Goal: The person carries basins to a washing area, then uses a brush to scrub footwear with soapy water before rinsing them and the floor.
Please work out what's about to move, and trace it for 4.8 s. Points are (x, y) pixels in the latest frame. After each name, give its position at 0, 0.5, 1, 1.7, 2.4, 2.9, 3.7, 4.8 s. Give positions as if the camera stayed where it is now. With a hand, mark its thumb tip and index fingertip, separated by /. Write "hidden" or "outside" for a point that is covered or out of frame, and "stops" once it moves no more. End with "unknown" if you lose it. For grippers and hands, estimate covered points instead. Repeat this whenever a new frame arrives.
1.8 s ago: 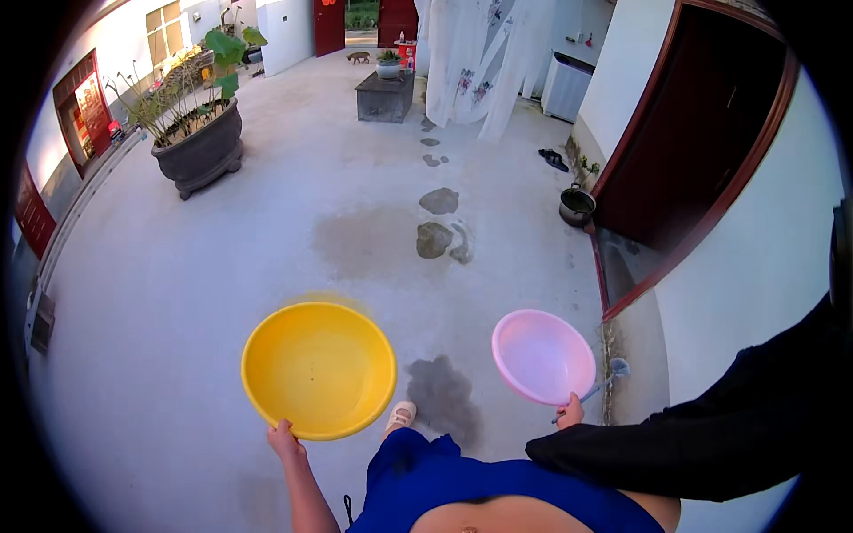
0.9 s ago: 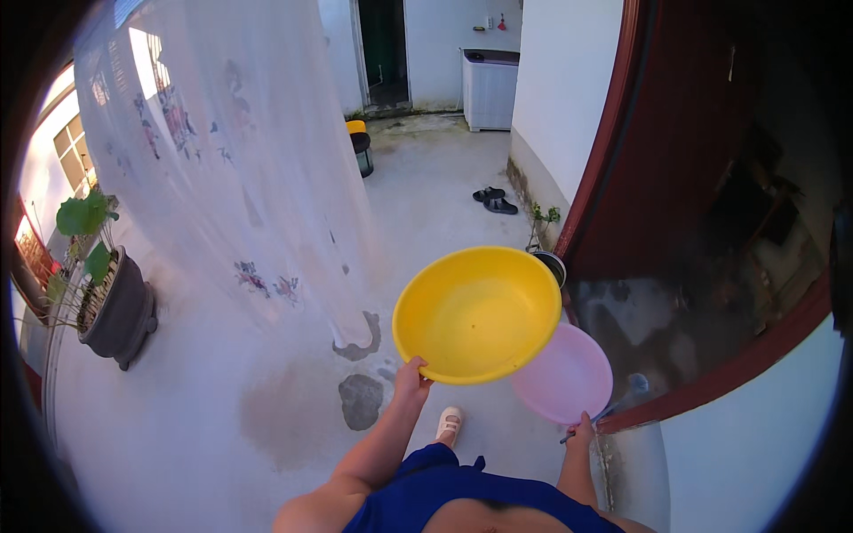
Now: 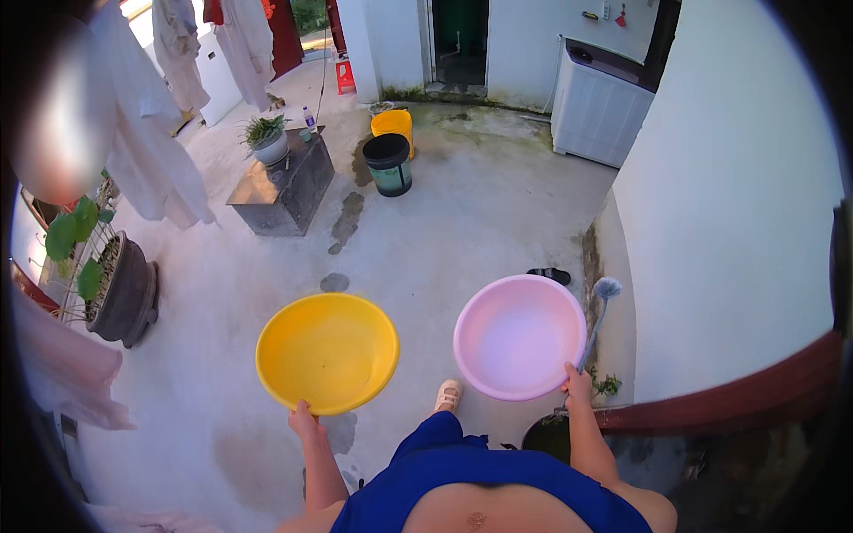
yellow plastic basin: (327, 353) (396, 159) (390, 116) (427, 64) (435, 70) (426, 88) (447, 59) (468, 27)
pink plastic basin: (520, 337) (540, 152) (499, 82) (488, 51) (452, 63) (427, 95) (428, 53) hidden
long-handled gray brush: (593, 333) (609, 230) (570, 146) (534, 95) (469, 83) (427, 95) (472, 66) (485, 34)
left hand: (308, 403)/(302, 396) (366, 216)/(361, 216) (364, 154)/(357, 157) (409, 84)/(403, 87) (426, 76)/(423, 78) (428, 80)/(425, 86) (437, 55)/(436, 55) (454, 29)/(454, 30)
right hand: (569, 367)/(568, 372) (590, 242)/(591, 248) (555, 149)/(557, 152) (524, 98)/(525, 100) (467, 90)/(470, 92) (435, 105)/(438, 107) (473, 70)/(475, 73) (482, 38)/(481, 41)

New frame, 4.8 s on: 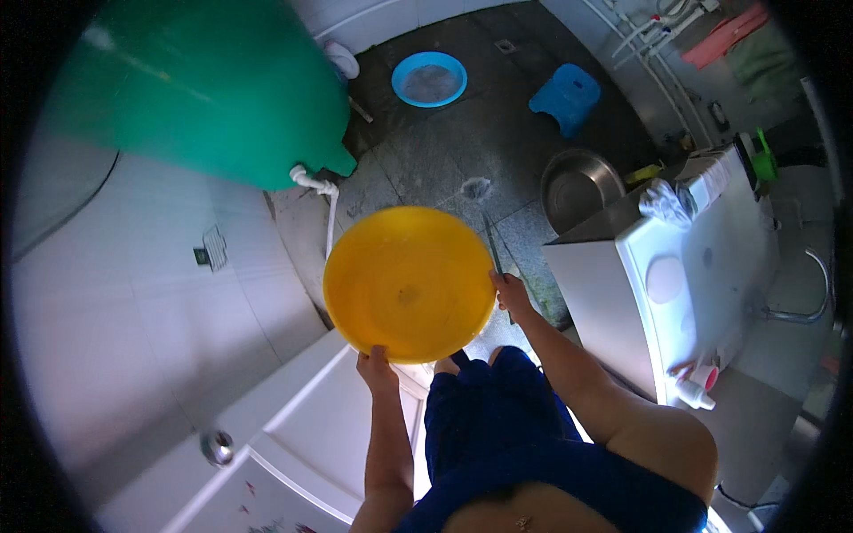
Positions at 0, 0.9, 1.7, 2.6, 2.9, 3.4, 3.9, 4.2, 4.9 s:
yellow plastic basin: (409, 284) (482, 77) (491, 53) stops
long-handled gray brush: (490, 241) (544, 84) (501, 63) (473, 53) stops
blue scrub brush: hidden hidden hidden hidden hidden (520, 91) (458, 89) (425, 91) (420, 150)
left hand: (380, 345)/(376, 336) (442, 108)/(441, 111) (466, 82)/(464, 83) (448, 101)/(441, 109) (449, 106)/(444, 114) (422, 147)/(416, 156) (426, 150)/(415, 164) (426, 152)/(408, 165) (419, 153)/(408, 169)
right hand: (493, 272)/(496, 288) (529, 108)/(543, 118) (514, 74)/(516, 75) (671, 128)/(674, 134) (677, 129)/(680, 137) (520, 86)/(521, 94) (436, 89)/(432, 80) (427, 93)/(424, 84) (429, 150)/(429, 146)

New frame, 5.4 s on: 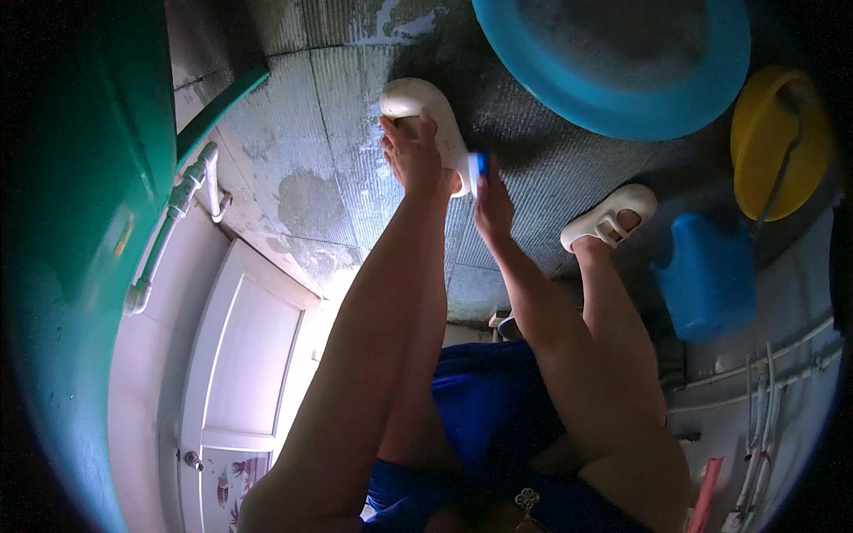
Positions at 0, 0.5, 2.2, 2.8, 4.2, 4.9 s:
blue scrub brush: (477, 172) (424, 91) (436, 83) (480, 139) (486, 147) (513, 171)
left hand: (435, 118)/(395, 121) (406, 124)/(395, 118) (424, 123)/(386, 118) (431, 119)/(386, 120) (513, 171)/(460, 162) (514, 174)/(461, 166)
right hand: (473, 159)/(488, 134) (440, 125)/(462, 93) (436, 119)/(456, 88) (463, 132)/(465, 102) (497, 148)/(471, 130) (521, 178)/(485, 169)

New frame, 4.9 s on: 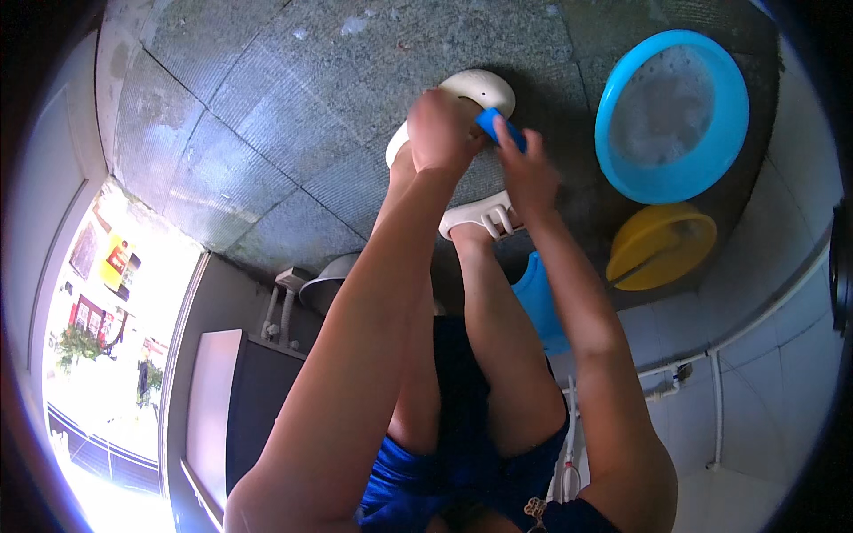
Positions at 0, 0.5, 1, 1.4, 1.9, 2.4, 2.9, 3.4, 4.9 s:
blue scrub brush: (501, 129) (495, 87) (501, 128) (473, 78) (417, 121) (411, 126) (413, 95) (681, 115) (466, 80)
left hand: (476, 132)/(434, 88) (478, 132)/(430, 90) (472, 132)/(429, 89) (465, 153)/(436, 104) (462, 158)/(447, 131) (461, 178)/(442, 158) (448, 171)/(428, 164) (467, 172)/(434, 148) (369, 208)/(366, 201)
right hand: (496, 140)/(482, 108) (490, 114)/(506, 87) (504, 132)/(521, 110) (487, 91)/(482, 62) (441, 112)/(437, 94) (435, 121)/(425, 103) (455, 103)/(465, 86) (654, 108)/(672, 114) (460, 98)/(457, 82)

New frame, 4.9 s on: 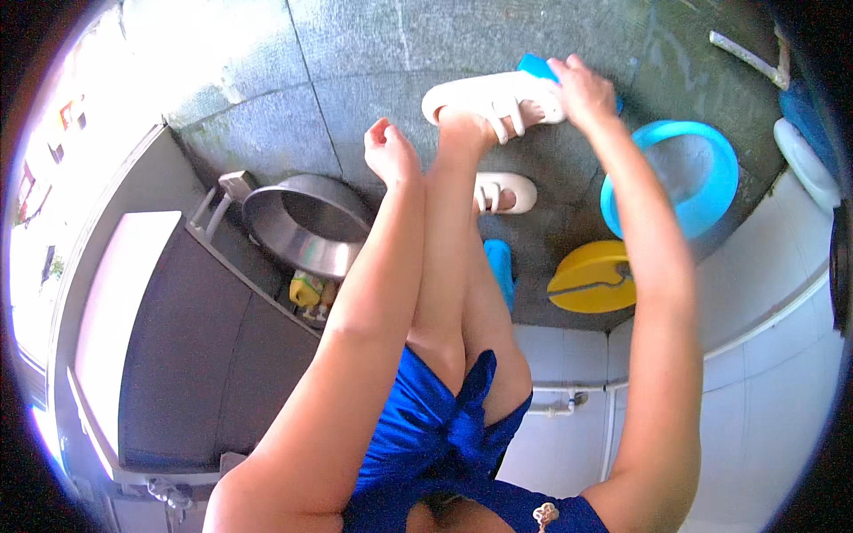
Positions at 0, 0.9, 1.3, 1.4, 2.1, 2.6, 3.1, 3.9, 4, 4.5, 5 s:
blue scrub brush: (546, 72) (493, 65) (439, 88) (486, 66) (479, 86) (437, 98) (442, 87) (563, 73) (566, 71) (563, 105) (526, 136)
left hand: (396, 130)/(393, 123) (417, 138)/(419, 135) (433, 129)/(434, 128) (418, 132)/(419, 132) (424, 127)/(424, 124) (421, 124)/(422, 123) (420, 123)/(421, 126) (423, 109)/(423, 114) (423, 112)/(421, 113) (420, 100)/(418, 105) (445, 43)/(428, 37)
right hand: (535, 82)/(536, 69) (490, 70)/(492, 61) (448, 81)/(457, 74) (497, 68)/(499, 55) (469, 91)/(470, 78) (442, 98)/(440, 89) (444, 90)/(452, 80) (571, 95)/(580, 75) (570, 95)/(578, 73) (558, 117)/(576, 98) (519, 136)/(523, 133)

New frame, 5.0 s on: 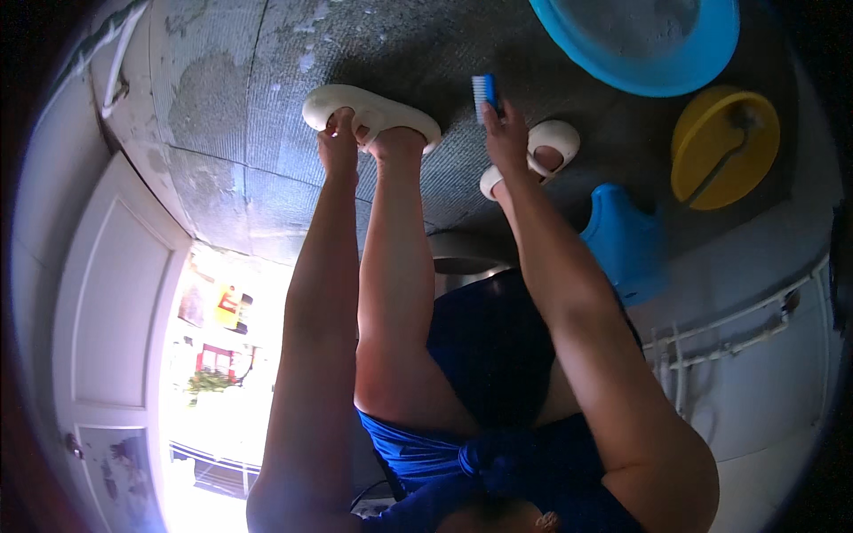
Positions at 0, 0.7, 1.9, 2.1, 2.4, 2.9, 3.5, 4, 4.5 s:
blue scrub brush: (486, 97) (430, 162) (390, 111) (404, 165) (407, 163) (413, 171) (351, 228) (403, 196) (410, 157)
left hand: (350, 120)/(346, 122) (352, 108)/(328, 106) (347, 109)/(325, 105) (342, 113)/(316, 109) (344, 110)/(319, 106) (350, 107)/(324, 105) (353, 105)/(331, 101) (353, 106)/(321, 104) (342, 113)/(315, 111)
right hand: (477, 107)/(488, 95) (420, 175)/(436, 164) (405, 135)/(411, 116) (405, 168)/(412, 147) (400, 175)/(419, 161) (404, 189)/(421, 182) (352, 234)/(374, 224) (383, 199)/(405, 195) (406, 183)/(423, 171)

